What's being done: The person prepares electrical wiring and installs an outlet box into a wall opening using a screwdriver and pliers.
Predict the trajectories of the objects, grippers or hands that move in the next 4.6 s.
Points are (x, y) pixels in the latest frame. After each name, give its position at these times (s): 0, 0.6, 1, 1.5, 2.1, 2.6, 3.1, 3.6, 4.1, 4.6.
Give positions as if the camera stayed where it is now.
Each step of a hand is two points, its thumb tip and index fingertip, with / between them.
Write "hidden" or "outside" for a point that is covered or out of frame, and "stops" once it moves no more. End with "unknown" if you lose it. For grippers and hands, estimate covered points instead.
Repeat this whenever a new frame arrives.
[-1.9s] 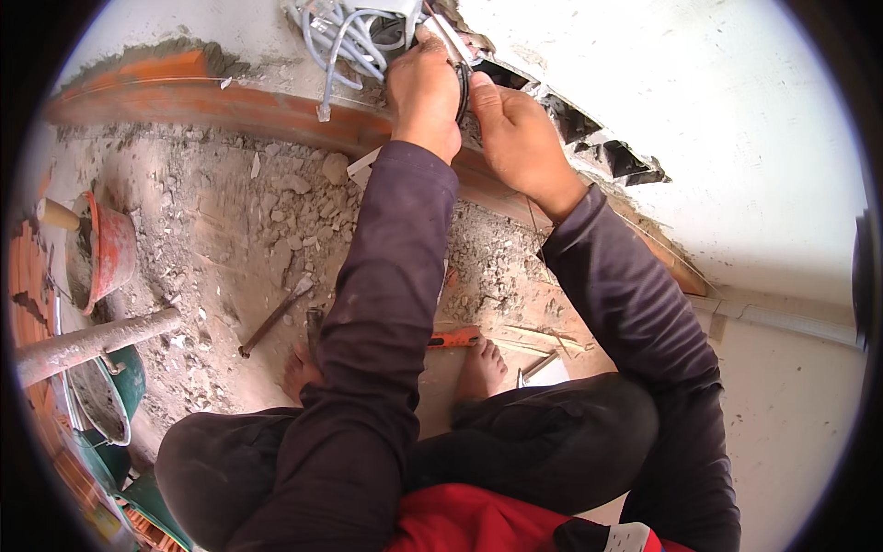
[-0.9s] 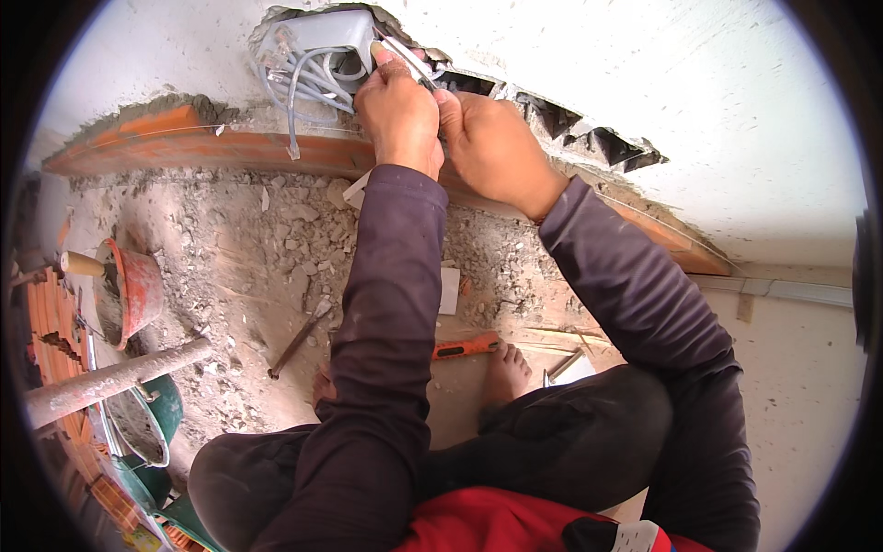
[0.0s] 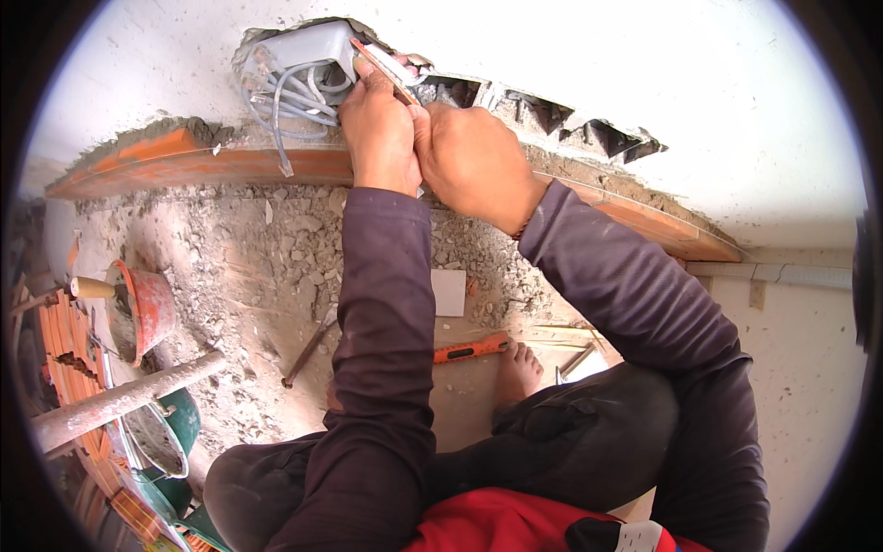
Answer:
white plastic outlet box with gray cables: (309, 50) (309, 50) (309, 50) (309, 50) (309, 50) (309, 50) (309, 50) (314, 59) (335, 81) (335, 96)
short white plastic conduit: (390, 66) (373, 67) (373, 68) (384, 73) (384, 73) (384, 73) (384, 73) (385, 67) (408, 77) (397, 85)
orange hacksaw blade: (396, 81) (510, 191) (527, 296) (547, 326) stops
left hand: (362, 59)/(404, 59) (388, 56)/(407, 75) (403, 70)/(403, 87) (443, 270)/(429, 239) (256, 506)/(303, 466) outside/(278, 506) (275, 514)/(271, 471) (314, 94)/(303, 42) (327, 120)/(319, 53) (324, 135)/(309, 71)
right hand: (412, 116)/(435, 143) (517, 206)/(539, 232) (542, 309)/(551, 310) (489, 246)/(481, 237) (520, 328)/(477, 332) (596, 374)/(557, 405) (545, 377)/(519, 382) (392, 73)/(370, 103) (400, 74)/(392, 92) (391, 86)/(393, 94)

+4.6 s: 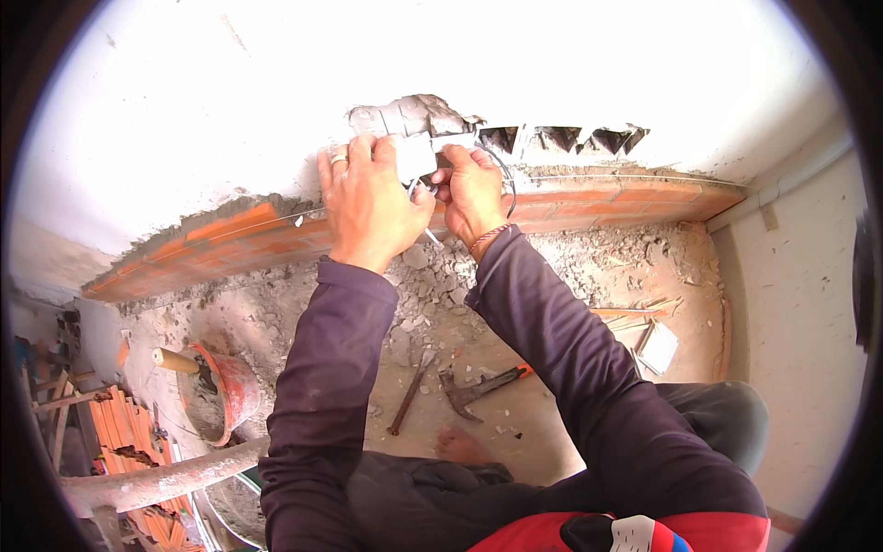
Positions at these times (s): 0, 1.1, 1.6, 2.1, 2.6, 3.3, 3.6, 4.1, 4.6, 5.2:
white plastic outlet box with gray cables: (413, 157) (393, 157) (397, 148) (407, 147) (407, 147) (395, 150) (395, 154) (392, 155) (388, 148) (387, 143)
screwdriver with dark handle: hidden (653, 369) (653, 369) (653, 369) (646, 377) (661, 242) (540, 161) (516, 161) (508, 189) (511, 189)
left hand: (413, 187)/(389, 140) (401, 182)/(385, 140) (402, 155)/(384, 118) (495, 262)/(520, 265) (509, 177)/(497, 162) (436, 134)/(459, 128) (443, 139)/(453, 127) (443, 142)/(453, 126) (439, 139)/(454, 124) (435, 134)/(459, 123)
right hand: (447, 144)/(449, 151) (445, 133)/(441, 146) (442, 153)/(434, 155) (648, 365)/(654, 359) (586, 360)/(586, 346) (679, 281)/(671, 255) (589, 178)/(564, 149) (558, 170)/(530, 144) (531, 185)/(511, 178) (532, 185)/(512, 176)

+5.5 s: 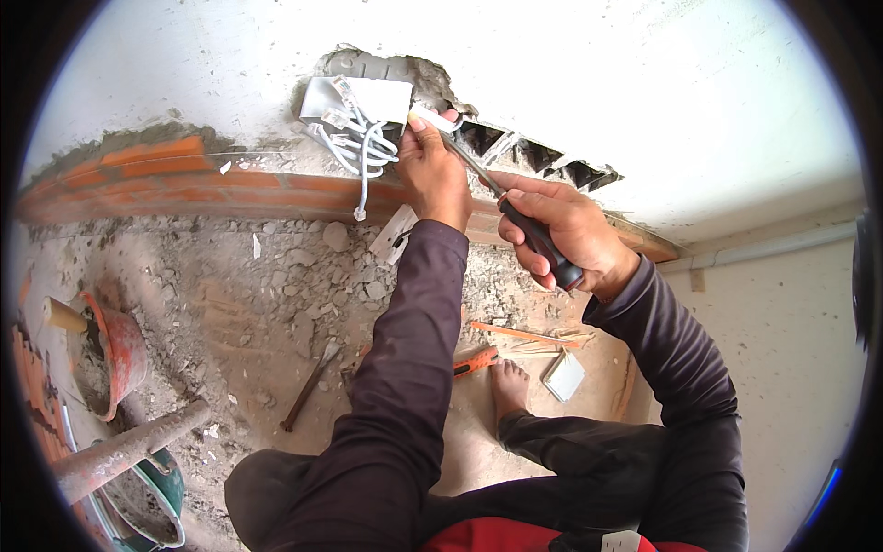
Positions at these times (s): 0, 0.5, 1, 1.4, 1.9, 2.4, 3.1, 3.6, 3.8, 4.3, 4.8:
screwdriver with dark handle: (502, 199) (484, 207) (476, 207) (475, 200) (478, 183) (482, 167) (481, 176) (498, 188) (483, 198) (494, 196) (499, 183)
left hand: (410, 115)/(443, 114) (404, 116)/(431, 110) (406, 108)/(437, 109) (417, 102)/(444, 111) stops
right hand: (515, 193)/(484, 180) (488, 224)/(481, 190) (477, 225)/(475, 194) (476, 216)/(475, 183) (478, 192)/(472, 162) (491, 181)/(475, 159) (484, 189)/(472, 162) (507, 199)/(492, 171) (489, 216)/(484, 178) (503, 212)/(494, 179) (514, 205)/(500, 173)

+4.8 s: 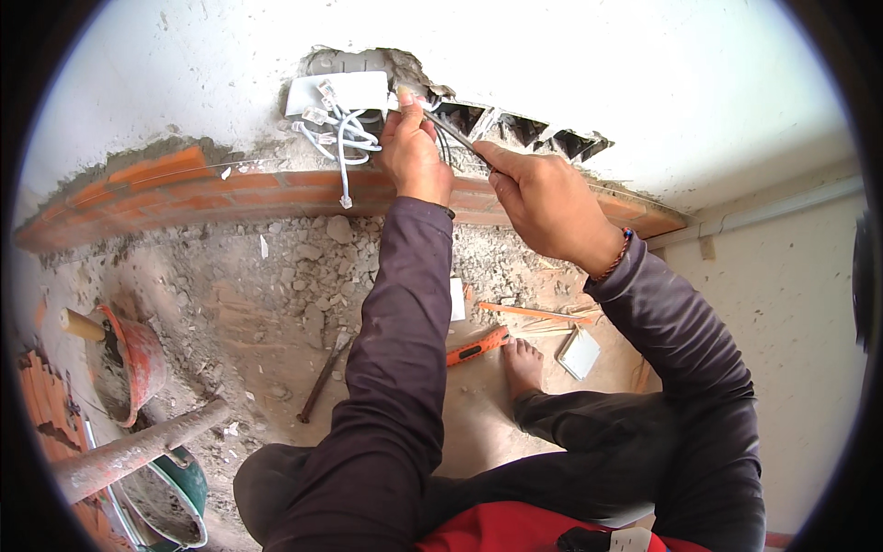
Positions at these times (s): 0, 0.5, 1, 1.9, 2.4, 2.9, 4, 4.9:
short white plastic conduit: (413, 102) (405, 106) (396, 103) (388, 104) (390, 106) (389, 102) (392, 94) (394, 95)
screwdriver with dark handle: (479, 156) (458, 141) (469, 126) (500, 144) (477, 146) (482, 142) (479, 132) (511, 100)
left hand: (402, 93)/(415, 97) (403, 95)/(416, 104) (399, 93)/(403, 100) (396, 98)/(410, 102) (392, 96)/(410, 109) (392, 91)/(411, 115) (396, 88)/(419, 99) (396, 91)/(411, 101)
right hand: (499, 177)/(483, 148) (470, 188)/(457, 149) (489, 163)/(461, 125) (487, 168)/(464, 134) (465, 200)/(455, 164) (465, 189)/(456, 159) (470, 160)/(451, 134) (474, 96)/(457, 99)

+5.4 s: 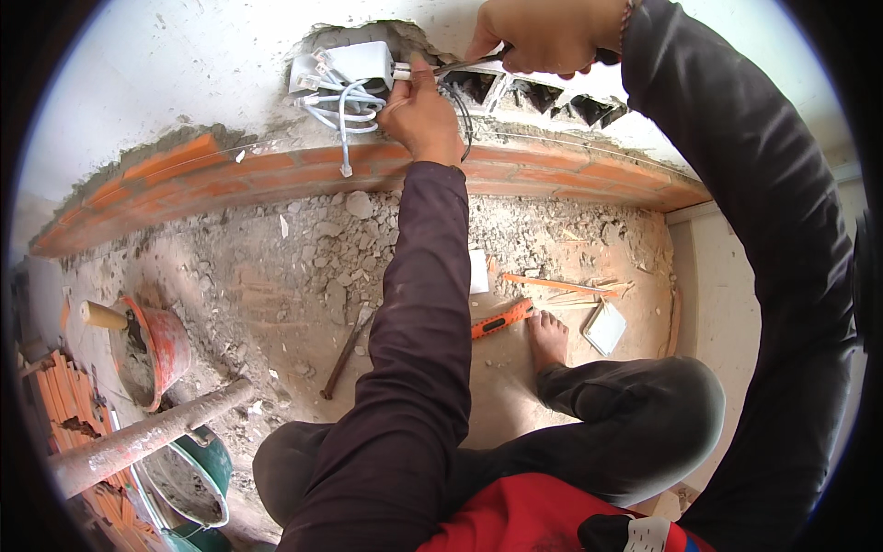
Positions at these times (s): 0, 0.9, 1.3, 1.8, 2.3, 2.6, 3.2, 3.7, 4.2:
screwdriver with dark handle: (494, 58) (451, 32) (453, 46) (489, 77) (571, 264) (545, 285) (544, 303) stops
left hand: (417, 59)/(430, 66) (422, 65)/(437, 71) (424, 65)/(439, 74) (420, 69)/(432, 71) (412, 67)/(423, 73) (403, 69)/(406, 71) (407, 68)/(412, 68) (411, 68)/(416, 65) (411, 70)/(421, 73)
right hand: (527, 64)/(527, 69) (475, 13)/(461, 13) (492, 26)/(490, 28) (550, 90)/(521, 76) (574, 273)/(564, 260) (551, 283)/(547, 275) (446, 94)/(441, 81) (450, 85)/(442, 76) (445, 84)/(434, 73)

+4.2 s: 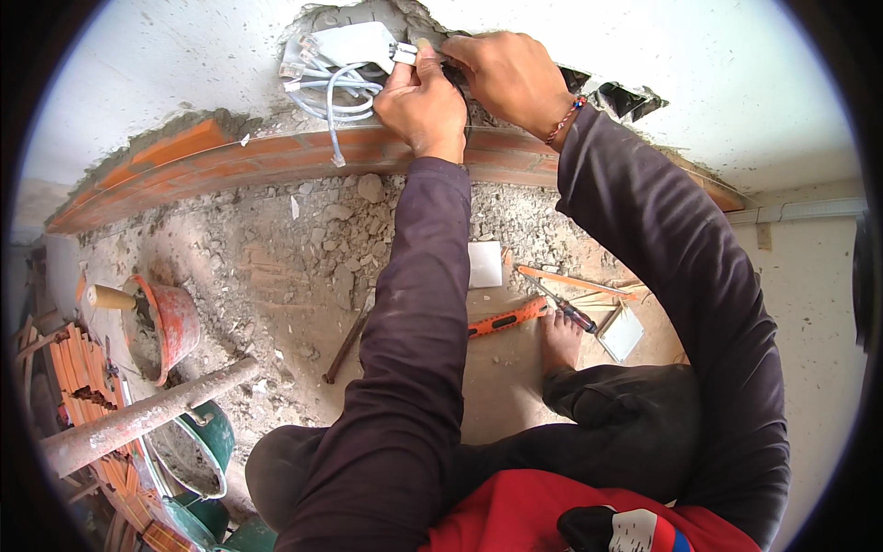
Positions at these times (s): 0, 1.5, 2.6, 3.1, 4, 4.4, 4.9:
white plastic outlet box with gray cables: (342, 48) (350, 40) (353, 38) (315, 62) (318, 75) (320, 82) (329, 72)
short white plastic conduit: (408, 54) (409, 51) (407, 63) (415, 65) (410, 63) (413, 57) (428, 56)
left hand: (426, 49)/(438, 52) (422, 46)/(443, 61) (414, 76)/(424, 44) (400, 73)/(385, 70) (412, 78)/(404, 57) (404, 75)/(394, 75) (421, 80)/(402, 67)
right hand: (463, 64)/(452, 52) (468, 65)/(466, 67) (426, 57)/(421, 65) (417, 56)/(422, 64) (414, 61)/(427, 68) (417, 93)/(417, 86) (422, 81)/(421, 84)

